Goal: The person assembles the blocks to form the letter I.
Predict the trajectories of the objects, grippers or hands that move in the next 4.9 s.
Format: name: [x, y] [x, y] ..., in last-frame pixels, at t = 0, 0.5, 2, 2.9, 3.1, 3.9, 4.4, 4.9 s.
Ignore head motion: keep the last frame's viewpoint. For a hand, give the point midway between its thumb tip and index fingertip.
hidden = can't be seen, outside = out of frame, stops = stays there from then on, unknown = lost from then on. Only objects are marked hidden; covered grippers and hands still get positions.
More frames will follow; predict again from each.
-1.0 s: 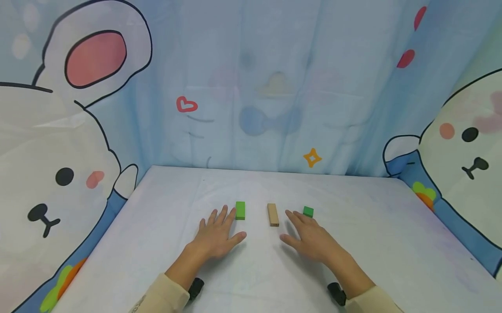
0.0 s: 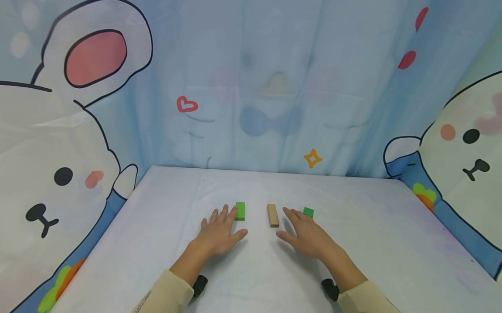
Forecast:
right hand: [294, 218] [292, 217] [288, 215] stops

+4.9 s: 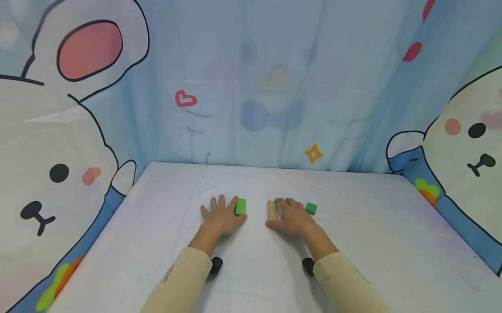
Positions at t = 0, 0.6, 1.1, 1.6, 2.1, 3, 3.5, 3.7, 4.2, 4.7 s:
long natural wood block: [272, 211] [273, 212] [274, 213] [273, 215] [272, 217] [270, 224] [270, 227] [270, 227] stops
right hand: [286, 209] [286, 211] [287, 212] [285, 214] [285, 215] [283, 223] [283, 224] [283, 225] stops

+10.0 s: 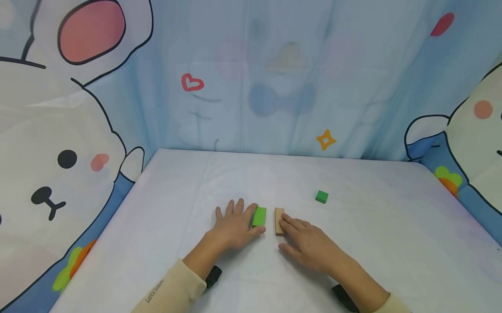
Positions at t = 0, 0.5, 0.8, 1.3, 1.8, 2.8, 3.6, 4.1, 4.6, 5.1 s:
light green rectangular block: [258, 217] [262, 227] [265, 233] [268, 240] [272, 247] [277, 250] [279, 248] stops

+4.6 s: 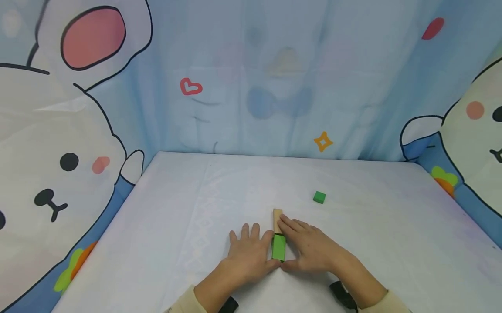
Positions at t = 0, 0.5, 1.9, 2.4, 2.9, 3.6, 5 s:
left hand: [290, 244] [290, 243] [289, 242] [288, 242] [288, 243] [294, 228] unknown
right hand: [292, 239] [292, 238] [292, 237] [292, 237] [292, 237] [292, 237] [309, 212]

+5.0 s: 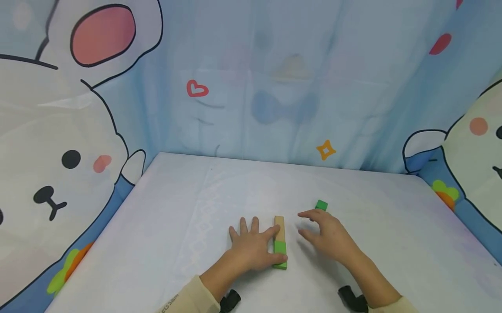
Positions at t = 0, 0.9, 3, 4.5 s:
small dark green cube: [322, 206] [322, 206] [319, 205] [299, 202]
right hand: [311, 220] [336, 200] [336, 206] [316, 202]

